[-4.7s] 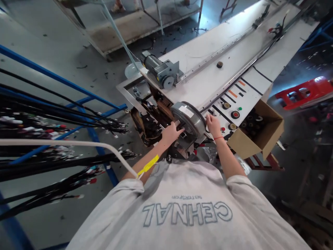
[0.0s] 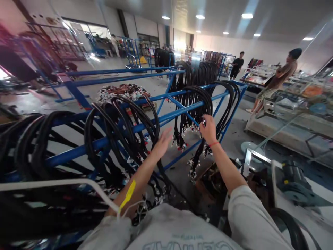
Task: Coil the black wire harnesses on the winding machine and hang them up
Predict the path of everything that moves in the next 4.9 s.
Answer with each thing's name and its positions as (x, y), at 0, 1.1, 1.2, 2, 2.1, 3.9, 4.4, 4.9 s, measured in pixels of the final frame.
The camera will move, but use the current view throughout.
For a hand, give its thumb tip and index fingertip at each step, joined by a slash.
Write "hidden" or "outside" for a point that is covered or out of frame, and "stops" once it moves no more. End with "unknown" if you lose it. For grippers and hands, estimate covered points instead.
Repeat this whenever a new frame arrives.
black wire harness with connectors: hidden (180, 128) (180, 131) (186, 145) (183, 143) (246, 219) (250, 208) (254, 215)
left hand: (175, 138)/(177, 132) (174, 112)/(180, 116) (173, 112)/(178, 115) (182, 136)/(186, 141) (182, 127)/(187, 133) (257, 221)/(248, 218) (272, 223)/(267, 225) (269, 218)/(257, 214)

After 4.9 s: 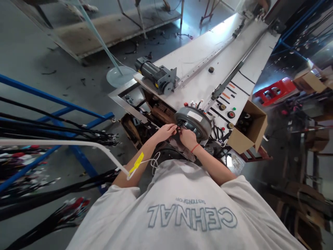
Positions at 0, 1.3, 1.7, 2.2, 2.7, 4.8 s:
black wire harness with connectors: (174, 133) hidden hidden hidden (181, 136) hidden
sliding clamp with long dark lever: (224, 85) (224, 85) (225, 85) (203, 108) (214, 100) (214, 100)
right hand: (180, 132)/(182, 134) (213, 115)/(203, 120) (214, 83)/(217, 84) (207, 94)/(208, 100) (226, 107)/(226, 105) unknown

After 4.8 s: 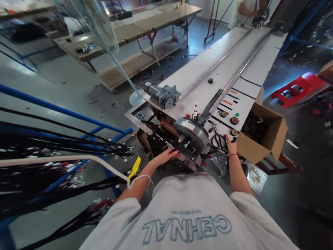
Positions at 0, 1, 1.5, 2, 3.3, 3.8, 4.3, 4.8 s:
black wire harness with connectors: hidden (179, 146) (171, 154) (178, 151) (179, 148) (172, 156) (176, 154) (179, 153)

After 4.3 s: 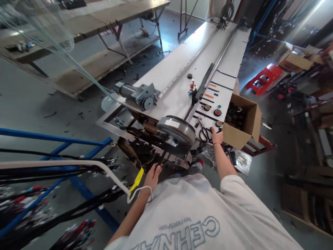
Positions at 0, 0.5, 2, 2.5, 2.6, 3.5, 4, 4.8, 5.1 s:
black wire harness with connectors: (164, 156) (168, 154) (167, 145) (173, 134) (174, 131) (184, 112) (184, 112) (188, 116) (186, 117)
left hand: (161, 166)/(162, 166) (169, 171)/(166, 171) (162, 147)/(168, 151) unknown
right hand: (212, 127)/(218, 132) (213, 127)/(218, 132) (203, 117)/(207, 111) unknown

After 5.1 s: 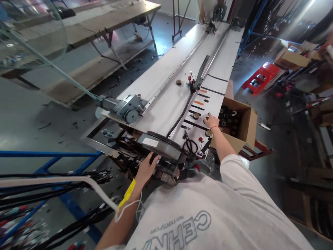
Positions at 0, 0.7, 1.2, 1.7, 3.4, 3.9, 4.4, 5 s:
black wire harness with connectors: (174, 127) (172, 132) (174, 126) (171, 121) (178, 120) stops
left hand: (157, 158)/(156, 155) (157, 193)/(150, 198) (152, 172)/(154, 176) (139, 165)/(143, 169) (154, 171)/(154, 175) (155, 170)/(155, 173) (142, 201)/(141, 204) (139, 192)/(143, 191)
right hand: (205, 118)/(209, 115) (206, 119)/(210, 114) (204, 118)/(208, 113) (155, 159)/(153, 159) (203, 136)/(212, 137) stops

